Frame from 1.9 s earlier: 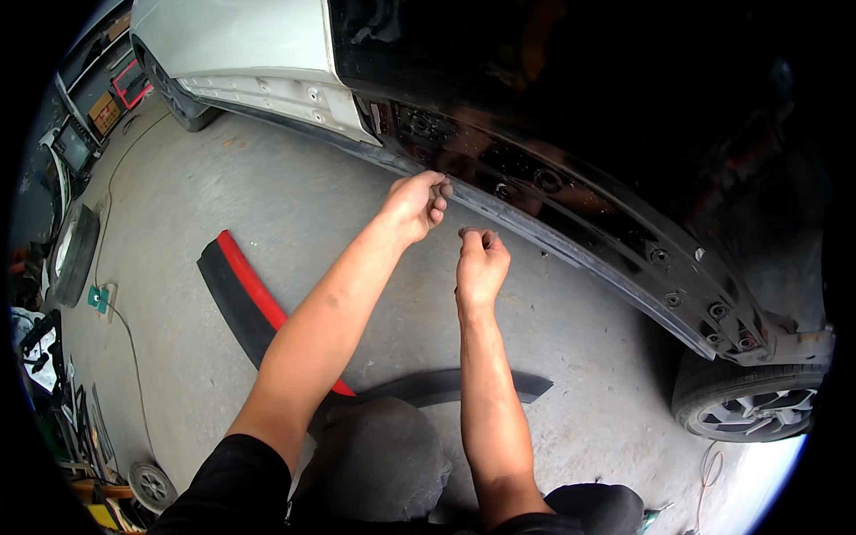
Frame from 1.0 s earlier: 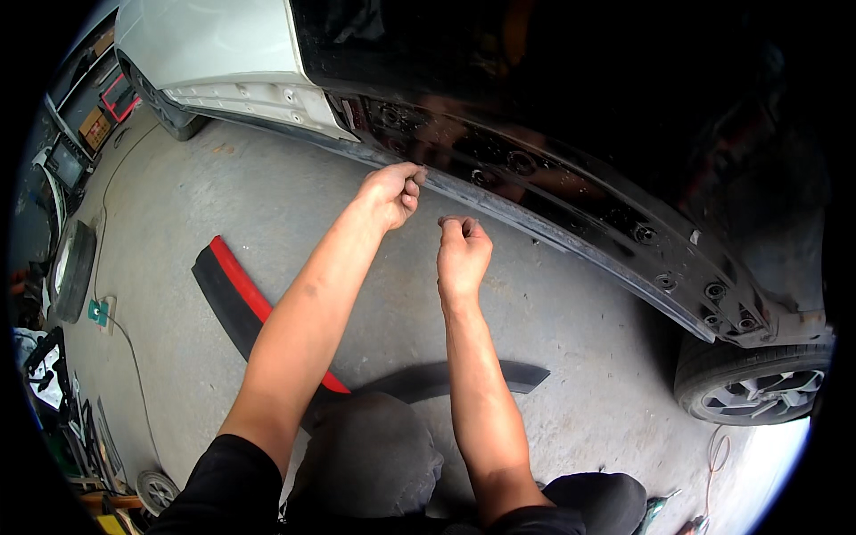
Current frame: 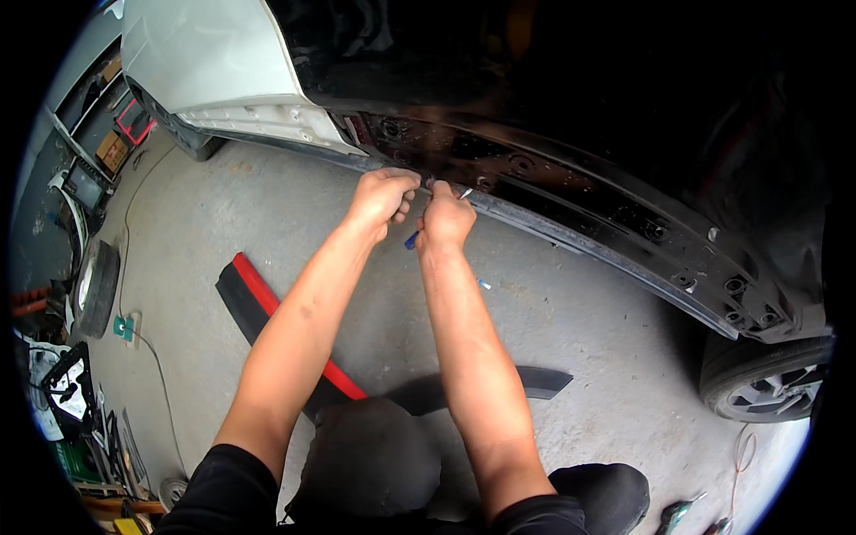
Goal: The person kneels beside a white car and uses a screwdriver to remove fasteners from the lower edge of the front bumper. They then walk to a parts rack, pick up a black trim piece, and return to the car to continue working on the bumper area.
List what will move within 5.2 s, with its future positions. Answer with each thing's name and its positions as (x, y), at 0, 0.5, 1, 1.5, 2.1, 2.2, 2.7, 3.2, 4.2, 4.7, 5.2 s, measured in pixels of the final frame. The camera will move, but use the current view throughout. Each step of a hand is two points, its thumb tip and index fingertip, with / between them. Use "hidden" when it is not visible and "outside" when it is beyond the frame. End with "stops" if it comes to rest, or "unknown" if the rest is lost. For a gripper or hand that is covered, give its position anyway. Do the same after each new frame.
blue-handled screwdriver: (433, 223) (444, 222) (438, 225) (444, 226) (447, 236) (453, 233) (453, 242) (474, 285) (458, 275) (454, 261) (430, 219)
left hand: (422, 180)/(423, 187) (431, 178)/(432, 178) (423, 190)/(425, 184) (432, 183)/(431, 186) (432, 188)/(433, 186) (430, 188)/(431, 185) (427, 207)/(430, 201) (433, 180)/(425, 173) (434, 178)/(435, 180) (430, 180)/(433, 183) (422, 187)/(430, 184)
right hand: (439, 178)/(433, 186) (440, 187)/(433, 195) (437, 182)/(431, 192) (442, 184)/(437, 192) (445, 200)/(436, 204) (446, 195)/(437, 199) (450, 201)/(440, 205) (478, 239)/(469, 236) (456, 229)/(445, 228) (450, 220)/(441, 217) (435, 179)/(427, 182)

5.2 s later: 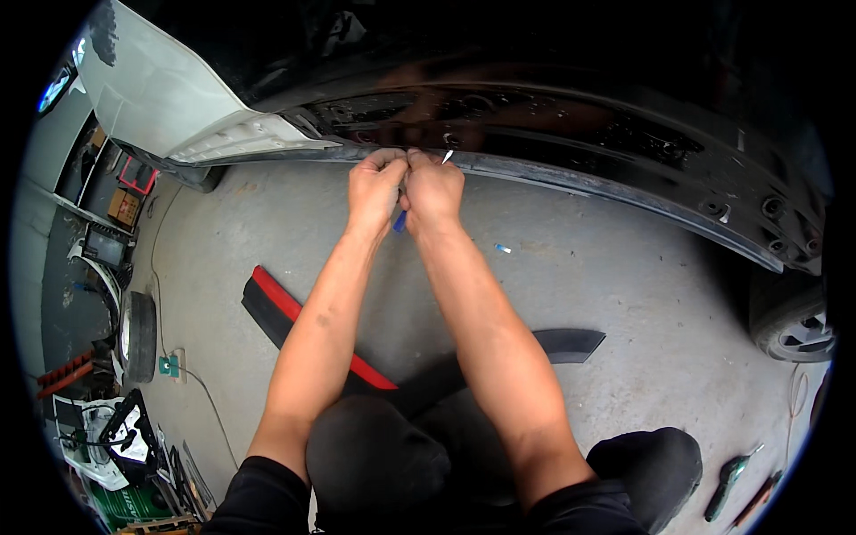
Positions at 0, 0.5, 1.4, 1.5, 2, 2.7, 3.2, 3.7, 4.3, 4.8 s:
blue-handled screwdriver: (420, 195) (501, 209) (661, 251) (660, 257) (656, 265) (675, 261) (755, 294) (748, 292) (747, 273) (750, 288)
left hand: (404, 164)/(412, 159) (456, 194)/(462, 194) (640, 216)/(643, 220) (662, 212)/(662, 218) (665, 207)/(666, 215) (664, 234)/(659, 240) (733, 263)/(733, 261) (753, 244)/(751, 252) (747, 233)/(747, 238) (748, 238)/(749, 240)
right hand: (415, 152)/(407, 157) (528, 192)/(521, 190) (682, 210)/(680, 220) (680, 215)/(679, 226) (673, 223)/(663, 226) (705, 223)/(694, 222) (775, 260)/(765, 261) (763, 245)/(757, 253) (757, 240)/(749, 245) (753, 257)/(745, 262)

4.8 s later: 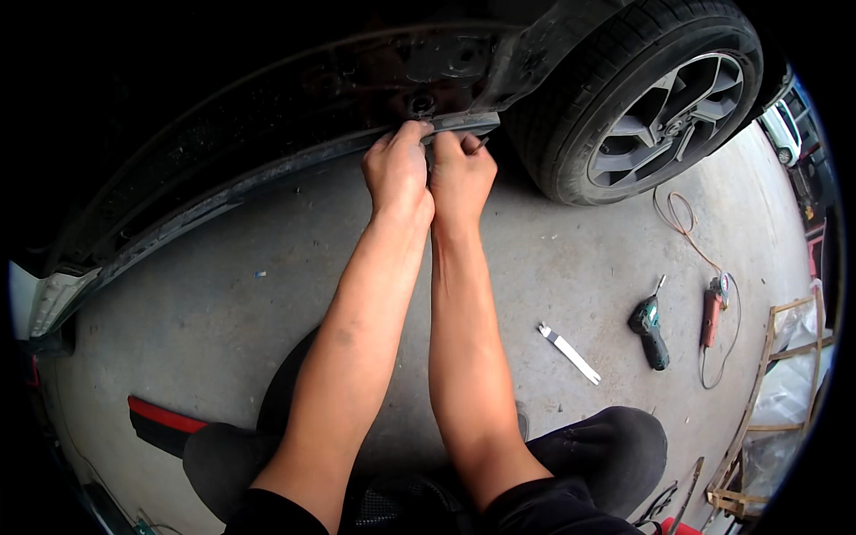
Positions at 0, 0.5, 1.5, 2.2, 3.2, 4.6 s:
blue-handled screwdriver: (459, 165) (463, 162) hidden (475, 159) (471, 157) hidden
left hand: (421, 122)/(425, 123) (422, 125)/(429, 125) (400, 135)/(413, 153) (425, 148)/(431, 151) (441, 129)/(455, 131) (429, 131)/(444, 128)
right hand: (440, 135)/(433, 146) (451, 125)/(439, 142) (439, 123)/(423, 133) (475, 115)/(464, 123) (461, 124)/(451, 135) (447, 132)/(453, 141)

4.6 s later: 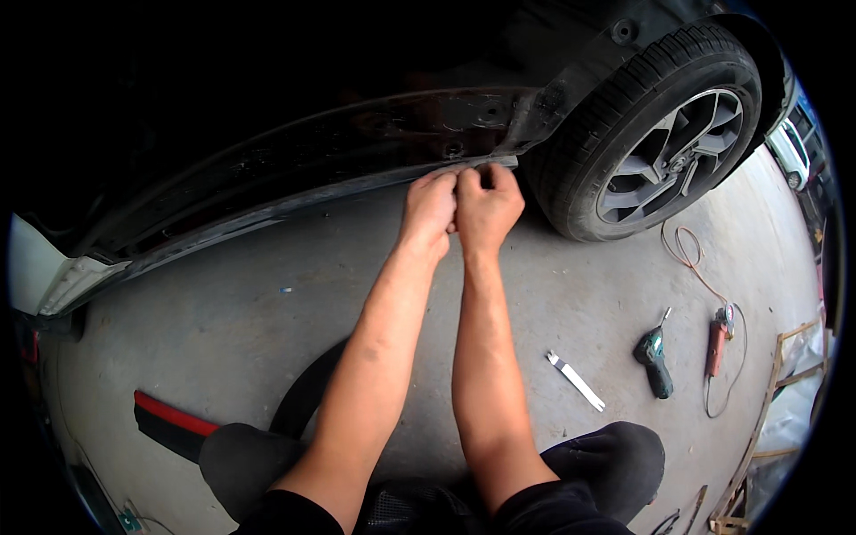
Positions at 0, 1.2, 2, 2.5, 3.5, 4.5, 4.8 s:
blue-handled screwdriver: hidden hidden hidden hidden (507, 187) (489, 202) (494, 193)
right hand: (473, 172)/(478, 180) (496, 156)/(496, 159) (497, 156)/(501, 157) (488, 165)/(485, 173) (499, 156)/(492, 162) (489, 160)/(483, 165) (494, 151)/(495, 161)

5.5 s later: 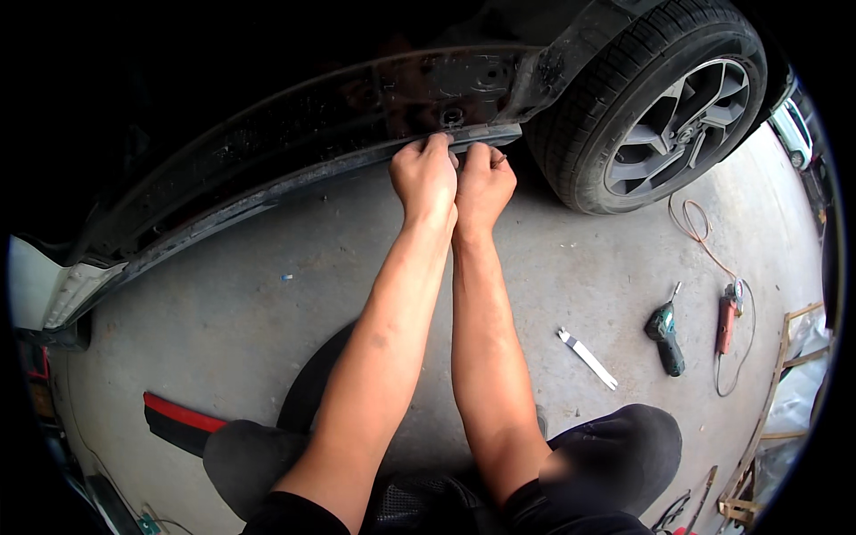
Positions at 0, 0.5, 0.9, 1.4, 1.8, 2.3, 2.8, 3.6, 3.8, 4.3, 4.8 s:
blue-handled screwdriver: (483, 179) (484, 197) (391, 254) (353, 347) hidden hidden hidden hidden hidden hidden hidden
black and red trim piece: (201, 432) (201, 432) (201, 432) (204, 467) (99, 485) hidden hidden hidden hidden hidden hidden
left hand: (444, 136)/(452, 140) (445, 144)/(451, 149) (359, 209)/(353, 222) (303, 420)/(291, 405) (222, 454)/(198, 424) unknown
right hand: (476, 149)/(464, 156) (479, 169)/(460, 176) (380, 232)/(373, 234) (358, 366)/(335, 339) (278, 391)/(258, 349) unknown

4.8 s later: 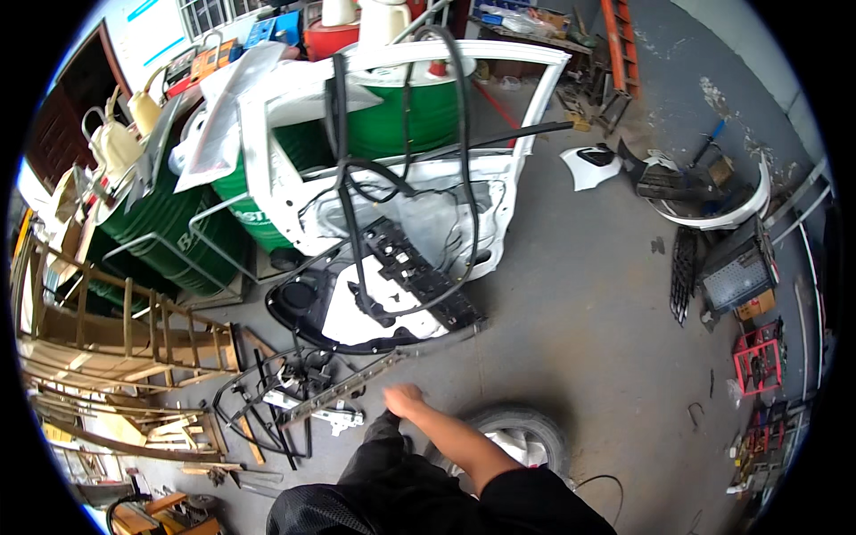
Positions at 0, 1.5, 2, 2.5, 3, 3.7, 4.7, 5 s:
black and red trim piece: (376, 368) (455, 312) (415, 344) (404, 336) (382, 334) (345, 348) (313, 261) (309, 253)
left hand: (281, 464)/(283, 469) (337, 436)/(330, 439) (348, 505)/(339, 508) (357, 472)/(349, 475) (375, 311)/(349, 307) (262, 322)/(262, 323) (223, 211)/(226, 214) (223, 211)/(219, 218)
right hand: (388, 400)/(391, 397) (475, 307)/(481, 304) (440, 319)/(442, 316) (477, 361)/(479, 361) (501, 373)/(503, 374) (528, 409)/(528, 414) (532, 389)/(532, 392) (523, 393)/(523, 395)

